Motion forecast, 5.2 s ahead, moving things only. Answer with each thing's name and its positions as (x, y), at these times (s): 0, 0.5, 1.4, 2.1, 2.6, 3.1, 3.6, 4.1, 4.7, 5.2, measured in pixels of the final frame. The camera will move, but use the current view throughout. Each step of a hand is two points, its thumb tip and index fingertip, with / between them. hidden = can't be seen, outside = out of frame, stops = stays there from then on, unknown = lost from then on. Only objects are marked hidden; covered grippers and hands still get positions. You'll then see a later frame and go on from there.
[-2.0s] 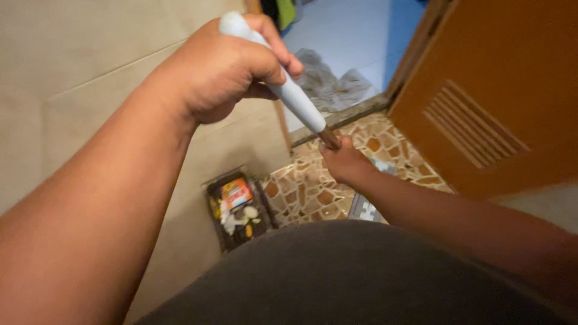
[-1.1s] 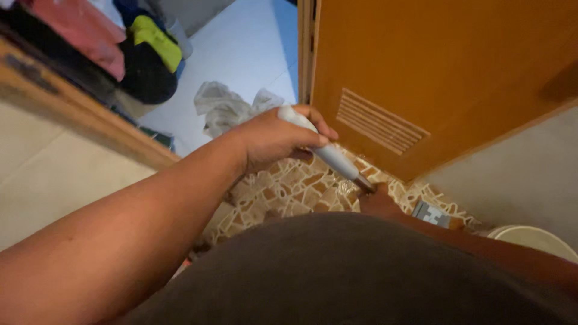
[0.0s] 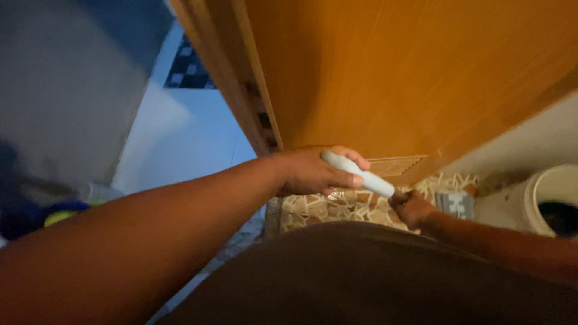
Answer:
flat mop with white grip and gray head: (397, 194) (375, 191) (155, 151) (202, 177) (154, 150) (156, 167) (208, 199) (244, 231) (170, 146) (190, 145)
left hand: (361, 184)/(367, 173) (316, 190)/(331, 178) (55, 73)/(75, 92) (114, 108)/(129, 123) (66, 66)/(79, 80) (68, 86)/(82, 96) (138, 131)/(149, 140) (204, 193)/(216, 198) (86, 142)/(108, 142) (111, 137)/(115, 136)
right hand: (387, 201)/(399, 206) (369, 198)/(392, 192) (177, 161)/(209, 171) (229, 189)/(249, 197) (184, 165)/(208, 176) (185, 182)/(212, 193) (230, 213)/(263, 216) (245, 222)/(280, 250) (191, 154)/(207, 146) (219, 161)/(233, 151)

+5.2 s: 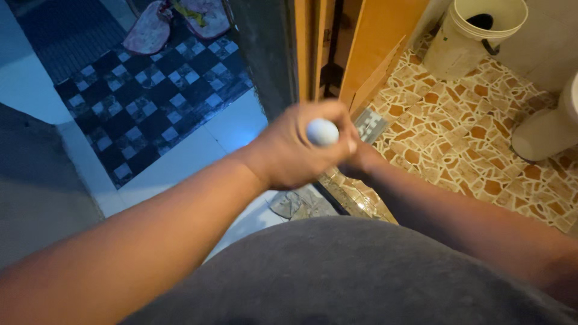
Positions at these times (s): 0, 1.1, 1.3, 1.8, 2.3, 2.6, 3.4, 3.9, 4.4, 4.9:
flat mop with white grip and gray head: (334, 133) (353, 136) (362, 136) (500, 117) (466, 155) (443, 184) outside (459, 199) (455, 150) (458, 132)
left hand: (352, 144)/(348, 144) (290, 105)/(297, 114) (315, 121)/(322, 127) (398, 151)/(380, 158) (390, 157)/(375, 166) (401, 165)/(391, 171) (418, 168)/(401, 174) (414, 160)/(403, 166) (402, 144)/(387, 154) (416, 131)/(402, 143)
right hand: (325, 146)/(320, 132) (319, 118)/(299, 133) (334, 124)/(318, 134) (505, 129)/(490, 134) (478, 170)/(469, 173) (449, 222)/(434, 224) (574, 244)/(555, 234) (447, 215)/(436, 217) (462, 143)/(457, 146) (450, 150)/(440, 154)

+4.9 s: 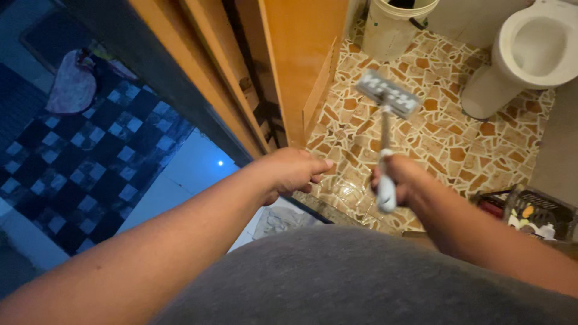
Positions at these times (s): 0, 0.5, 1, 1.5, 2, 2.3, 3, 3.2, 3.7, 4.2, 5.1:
flat mop with white grip and gray head: (386, 135) (379, 88) (390, 123) (350, 199) (326, 190) (325, 163) (385, 158) (416, 137) (445, 92) (419, 101) (435, 170)
left hand: (331, 164)/(327, 172) (331, 165)/(322, 176) (305, 185)/(301, 192) (278, 214)/(279, 218) (261, 217)/(264, 217) (264, 203)/(265, 208) (309, 178)/(303, 185) (312, 161)/(307, 171) (342, 144)/(332, 156) (389, 141)/(372, 156) (352, 199)/(339, 207)
right hand: (384, 154)/(377, 159) (389, 97)/(384, 105) (399, 140)/(395, 147) (363, 227)/(373, 250) (335, 235)/(349, 229) (333, 193)/(336, 196) (398, 189)/(392, 193) (428, 163)/(422, 167) (442, 96)/(436, 105) (415, 125)/(411, 129) (438, 188)/(428, 190)

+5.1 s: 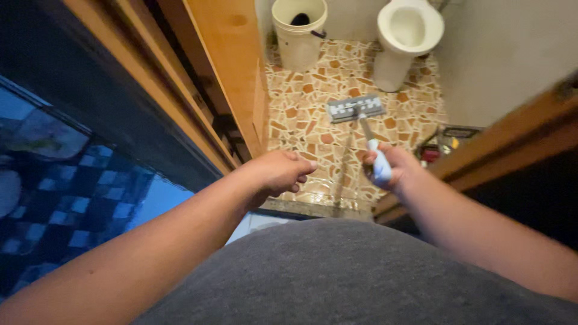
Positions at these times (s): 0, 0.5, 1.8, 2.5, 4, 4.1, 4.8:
flat mop with white grip and gray head: (368, 132) (316, 179) (357, 177) (295, 187) (244, 224) (250, 228) (236, 228)
left hand: (316, 165)/(308, 178) (302, 171)/(302, 197) (317, 200)/(316, 192) (230, 216)/(229, 210) (181, 253)/(172, 264) (192, 260)/(184, 271) (163, 267)/(153, 286)
right hand: (375, 144)/(369, 148) (299, 174)/(291, 190) (339, 189)/(346, 180) (271, 207)/(279, 182) (245, 248)/(258, 213) (253, 248)/(264, 205) (242, 228)/(253, 217)

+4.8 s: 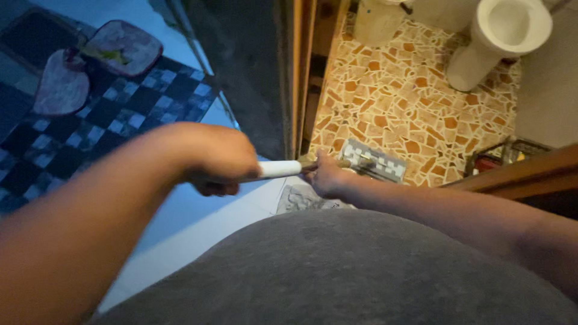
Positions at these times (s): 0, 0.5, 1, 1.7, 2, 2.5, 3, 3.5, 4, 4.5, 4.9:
flat mop with white grip and gray head: (310, 167) (415, 133) (455, 146) (499, 91) (496, 95) (535, 97) (500, 112) (444, 85) (401, 53) (433, 89) (469, 81)
left hand: (253, 175)/(239, 190) (410, 125)/(385, 157) (449, 129)/(413, 141) (468, 84)/(442, 95) (482, 80)/(454, 91) (469, 61)/(448, 72) (465, 66)/(445, 79) (443, 66)/(425, 78) (402, 65)/(386, 79) (431, 69)/(416, 80) (451, 70)/(432, 82)
right hand: (305, 173)/(314, 167) (381, 131)/(365, 150) (441, 156)/(433, 161) (497, 89)/(498, 93) (489, 107)/(486, 110) (508, 115)/(509, 118) (474, 142)/(477, 143) (441, 133)/(443, 117) (416, 82)/(415, 81) (457, 131)/(452, 130) (478, 119)/(477, 124)

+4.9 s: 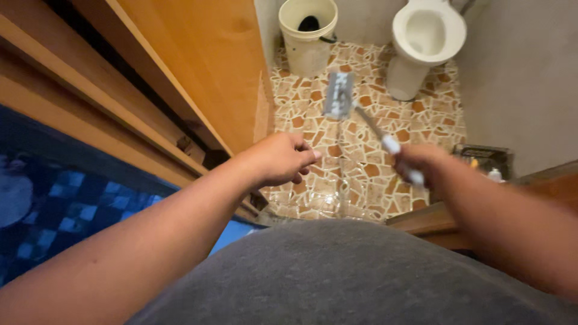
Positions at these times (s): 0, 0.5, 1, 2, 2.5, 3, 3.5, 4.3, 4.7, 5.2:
flat mop with white grip and gray head: (372, 125) (351, 88) (383, 71) (378, 166) (387, 113) (417, 171) (446, 169) (455, 112) (423, 152) (337, 175)
left hand: (320, 155)/(313, 162) (319, 129)/(312, 140) (305, 148)/(299, 158) (333, 189)/(327, 192) (301, 186)/(296, 191) (387, 199)/(374, 201) (403, 200)/(388, 202) (354, 156)/(346, 162) (331, 180)/(327, 184) (280, 197)/(279, 201)
right hand: (391, 159)/(393, 163) (358, 105)/(355, 108) (384, 86)/(382, 90) (393, 197)/(388, 201) (404, 133)/(400, 137) (447, 207)/(437, 209) (459, 194)/(451, 196) (460, 128)/(461, 128) (410, 186)/(416, 182) (328, 217)/(333, 216)

